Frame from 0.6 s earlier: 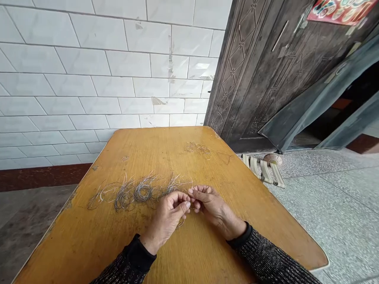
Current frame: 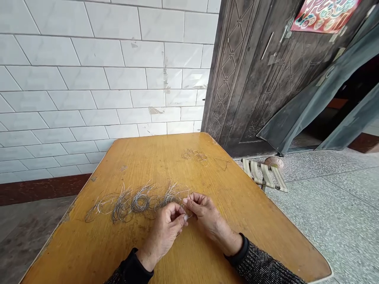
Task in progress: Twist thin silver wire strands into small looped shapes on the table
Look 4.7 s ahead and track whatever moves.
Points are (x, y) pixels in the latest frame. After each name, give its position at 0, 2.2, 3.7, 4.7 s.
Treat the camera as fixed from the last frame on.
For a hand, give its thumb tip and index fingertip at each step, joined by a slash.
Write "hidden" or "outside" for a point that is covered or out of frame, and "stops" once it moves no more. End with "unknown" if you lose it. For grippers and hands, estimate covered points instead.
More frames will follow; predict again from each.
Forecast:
small silver wire loop: (185, 210) (185, 158) hidden hidden
thin silver wire strand: hidden hidden (172, 190) (162, 201)
left hand: (188, 214)/(186, 218) (174, 207)/(176, 209) (164, 200)/(164, 195) (153, 199)/(150, 187)
right hand: (183, 199)/(191, 210) (180, 153)/(181, 153) (182, 190)/(178, 192) (169, 209)/(175, 213)

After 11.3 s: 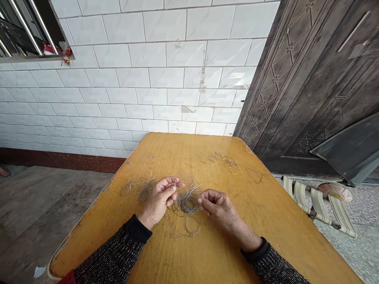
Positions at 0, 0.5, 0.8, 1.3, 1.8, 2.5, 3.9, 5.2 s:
thin silver wire strand: (188, 192) (187, 195) (191, 199) (195, 199) (205, 191) (206, 206) (213, 198) (213, 194)
left hand: (178, 187)/(178, 182) (179, 188)/(179, 183) (188, 197)/(188, 191) (192, 201)/(191, 201) (183, 190)/(186, 190) (188, 201)/(189, 201) (173, 193)/(180, 192) (193, 190)/(197, 194)
right hand: (197, 198)/(201, 206) (195, 202)/(200, 210) (195, 200)/(198, 208) (199, 193)/(197, 199) (210, 193)/(207, 194) (209, 206)/(202, 208) (220, 200)/(216, 203) (216, 193)/(211, 195)

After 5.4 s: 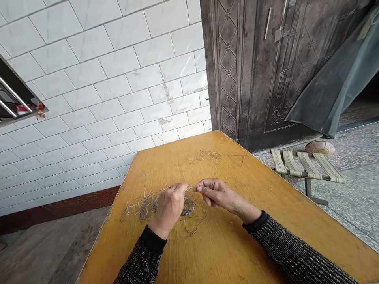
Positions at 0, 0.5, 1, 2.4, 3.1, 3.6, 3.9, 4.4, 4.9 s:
thin silver wire strand: (197, 190) (194, 200) (184, 204) (178, 213) (182, 204) (180, 192) (176, 186) (194, 190) (193, 189)
left hand: (183, 191)/(189, 189) (185, 193)/(193, 191) (176, 187)/(181, 192) (169, 186)/(174, 190) (171, 190)/(176, 189) (172, 188)/(176, 188) (181, 192)/(185, 192) (184, 192)/(187, 193) (187, 193)/(191, 193)
right hand: (196, 188)/(196, 194) (192, 204)/(198, 217) (189, 205)/(184, 213) (182, 223)/(180, 226) (192, 207)/(190, 217) (200, 186)/(191, 203) (192, 193)/(188, 202) (200, 185)/(200, 185) (200, 187)/(199, 186)

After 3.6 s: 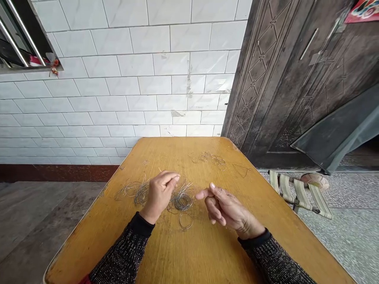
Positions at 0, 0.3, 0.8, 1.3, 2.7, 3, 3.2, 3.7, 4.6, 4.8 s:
thin silver wire strand: (186, 185) (183, 179) (200, 187) (200, 186) (193, 177) (197, 177) (201, 187) (204, 189) (201, 188) (198, 198)
left hand: (179, 179)/(182, 180) (188, 185)/(191, 186) (190, 186)/(191, 188) (193, 188)/(195, 188) (195, 192)/(193, 194) (196, 194)/(196, 193) (195, 194)/(196, 195) (199, 198)/(201, 203) (195, 198)/(196, 204) (195, 201)/(197, 207)
right hand: (208, 184)/(195, 199) (198, 189)/(191, 197) (209, 183)/(207, 183) (209, 185)/(206, 183) (208, 194)/(203, 189) (209, 194)/(204, 193) (207, 196)/(201, 198) (207, 199)/(202, 201) (201, 194)/(200, 194) (199, 200)/(199, 198)

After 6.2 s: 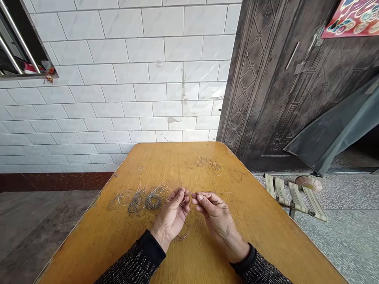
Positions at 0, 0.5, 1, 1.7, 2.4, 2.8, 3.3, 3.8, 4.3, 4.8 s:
thin silver wire strand: (191, 195) (200, 195) (187, 215) (190, 204) (193, 199) (193, 202) (192, 200) (191, 203) (189, 205) (195, 206)
left hand: (185, 193)/(183, 191) (185, 195)/(184, 193) (188, 214)/(190, 217) (189, 202)/(189, 202) (190, 199)/(191, 199) (192, 201)/(194, 202) (189, 197)/(190, 198) (188, 199)/(188, 200) (187, 198)/(188, 200) (195, 207)/(198, 210)
right hand: (199, 197)/(198, 195) (210, 192)/(207, 190) (200, 205)/(200, 204) (205, 206)/(199, 205) (203, 203)/(195, 199) (203, 204)/(196, 203) (199, 203)/(194, 200) (193, 205)/(197, 209) (193, 208)/(194, 212) (197, 202)/(196, 203)

